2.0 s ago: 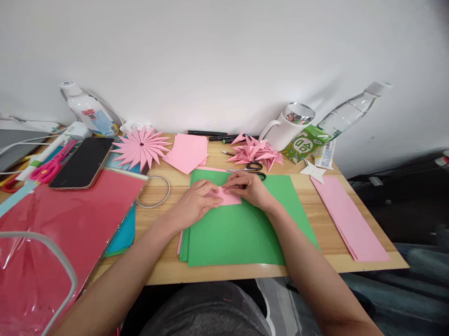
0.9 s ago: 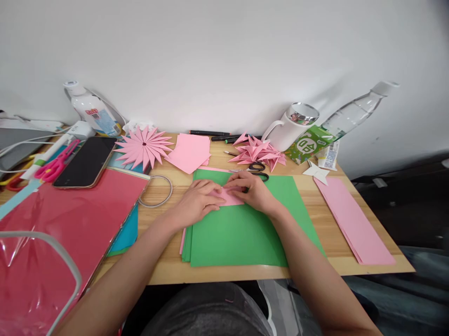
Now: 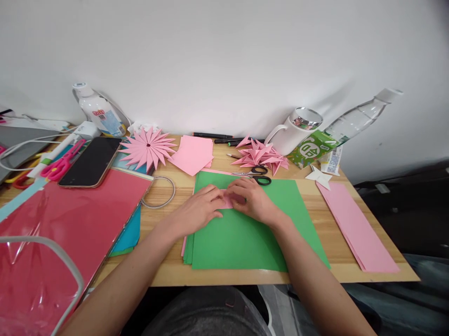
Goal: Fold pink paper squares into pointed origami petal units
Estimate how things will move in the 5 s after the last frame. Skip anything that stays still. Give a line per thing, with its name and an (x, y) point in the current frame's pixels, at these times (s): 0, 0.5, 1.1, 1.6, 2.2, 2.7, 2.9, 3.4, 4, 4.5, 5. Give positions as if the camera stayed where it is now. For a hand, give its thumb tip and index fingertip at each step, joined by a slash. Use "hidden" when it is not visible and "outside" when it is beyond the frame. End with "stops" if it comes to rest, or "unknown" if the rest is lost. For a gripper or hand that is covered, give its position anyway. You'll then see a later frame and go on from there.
pink origami paper square: (226, 201) (226, 200) (227, 201) (226, 200) (228, 198) (224, 200) (226, 200) (226, 199) (228, 198) (223, 190) (216, 172)
left hand: (223, 217)/(229, 209) (213, 209)/(228, 209) (212, 209)/(231, 208) (212, 212)/(223, 210) (214, 211)/(227, 207) (203, 215)/(219, 206) (206, 215)/(218, 207) (218, 219)/(219, 206) (225, 210)/(220, 199) (220, 188)/(223, 188) (208, 177)/(212, 166)
right hand: (232, 200)/(224, 197) (232, 200)/(219, 196) (232, 199)/(220, 199) (227, 202)/(222, 200) (235, 208)/(225, 201) (249, 208)/(234, 197) (259, 208)/(244, 199) (246, 206)/(232, 194) (244, 183)/(233, 180) (235, 167)/(229, 168) (215, 186)/(209, 169)

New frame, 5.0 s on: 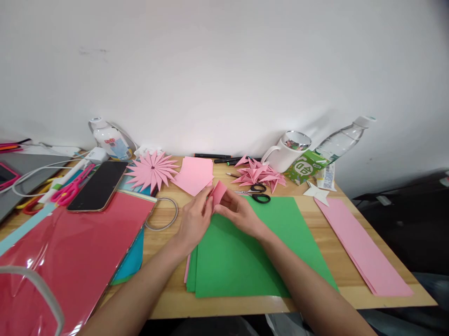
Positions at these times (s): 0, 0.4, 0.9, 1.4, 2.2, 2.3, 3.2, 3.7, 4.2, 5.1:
pink origami paper square: (218, 193) (219, 196) (216, 191) (217, 200) (223, 220) stops
left hand: (211, 198)/(214, 187) (216, 195)/(217, 196) (212, 196)/(213, 186) (213, 201)/(210, 186) (226, 249)/(227, 244) (224, 243)/(226, 238) (240, 281)/(233, 248) (240, 283)/(235, 250) (240, 286)/(236, 251) (237, 292)/(234, 251)
right hand: (218, 208)/(212, 191) (228, 193)/(227, 186) (236, 191)/(233, 183) (226, 216)/(226, 218) (230, 252)/(233, 248) (228, 244)/(234, 245) (229, 229)/(226, 225) (232, 236)/(222, 226) (232, 237)/(222, 227) (242, 232)/(224, 224)

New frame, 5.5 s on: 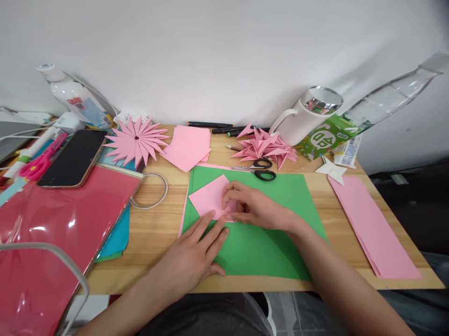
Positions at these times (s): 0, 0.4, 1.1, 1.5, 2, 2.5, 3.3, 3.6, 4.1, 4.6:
pink origami paper square: (215, 200) (214, 200) (216, 202) (216, 201) (215, 202) (216, 202) (218, 210) (218, 207) stops
left hand: (225, 275)/(226, 232) (225, 269)/(222, 226) (224, 256)/(223, 226) (218, 249)/(220, 227) (200, 235)/(209, 220) (199, 238)/(206, 225) (218, 238)/(213, 225) (215, 238)/(215, 227) (207, 238)/(214, 233) (208, 243)/(215, 235)
right hand: (227, 218)/(225, 211) (229, 220)/(228, 221) (239, 228)/(237, 228) (226, 218)/(237, 218) (228, 218)/(239, 218) (228, 217)/(239, 219) (234, 221)/(223, 222) (226, 240)/(227, 235) (222, 221)/(226, 219) (220, 218)/(226, 216)

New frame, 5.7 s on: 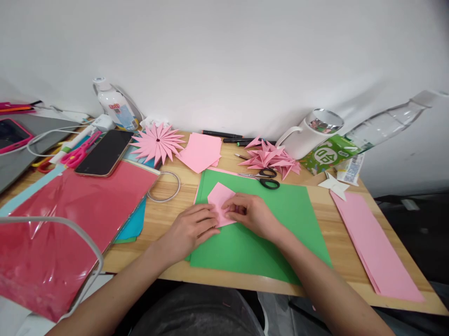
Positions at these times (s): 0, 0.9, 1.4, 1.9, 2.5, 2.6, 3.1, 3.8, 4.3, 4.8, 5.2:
left hand: (218, 230)/(222, 225) (219, 228)/(221, 227) (223, 237)/(225, 215) (221, 227)/(223, 224) (219, 226)/(225, 225) (220, 226)/(226, 225) (222, 226)/(227, 224) (224, 234)/(229, 215) (220, 227)/(227, 224) (221, 229)/(224, 227) (216, 230)/(228, 227)
right hand: (226, 215)/(222, 211) (227, 214)/(223, 211) (226, 214)/(222, 211) (227, 214)/(222, 211) (227, 214)/(223, 206) (227, 214)/(223, 207) (228, 214)/(223, 210) (226, 213)/(223, 210) (228, 214)/(228, 214) (231, 221)/(229, 223) (245, 220)/(248, 225)

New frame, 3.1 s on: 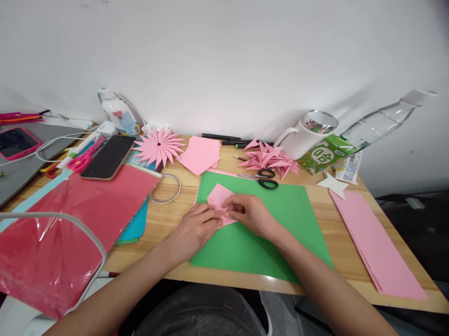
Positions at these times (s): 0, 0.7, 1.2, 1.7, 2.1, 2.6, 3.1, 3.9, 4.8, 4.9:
left hand: (221, 226)/(226, 224) (224, 233)/(228, 215) (220, 227)/(226, 224) (220, 229)/(224, 227) (216, 230)/(227, 227) (211, 235)/(218, 230) (217, 231)/(225, 225) (213, 218)/(215, 208) (217, 226)/(218, 218) (217, 226)/(218, 218)
right hand: (227, 214)/(223, 210) (226, 213)/(223, 210) (227, 214)/(227, 214) (231, 221)/(229, 223) (245, 220)/(248, 225) (238, 216)/(250, 222) (243, 193)/(240, 194) (231, 223)/(230, 223) (231, 215)/(234, 219) (231, 215)/(233, 219)

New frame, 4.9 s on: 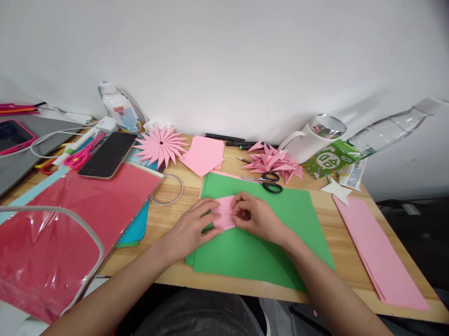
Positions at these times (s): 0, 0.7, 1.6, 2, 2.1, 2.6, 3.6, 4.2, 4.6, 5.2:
left hand: (222, 231)/(223, 221) (221, 231)/(224, 225) (220, 229)/(224, 226) (220, 230)/(226, 225) (220, 229)/(226, 226) (221, 231)/(224, 224) (216, 245)/(225, 231) (214, 247)/(224, 233) (213, 254)/(224, 236) (215, 254)/(226, 239)
right hand: (235, 219)/(238, 223) (229, 222)/(232, 217) (228, 220)/(235, 222) (229, 219)/(233, 213) (229, 220)/(232, 215) (229, 221)/(231, 219) (225, 229)/(223, 224) (225, 227)/(225, 224) (226, 226)/(224, 222) (228, 219)/(230, 218)

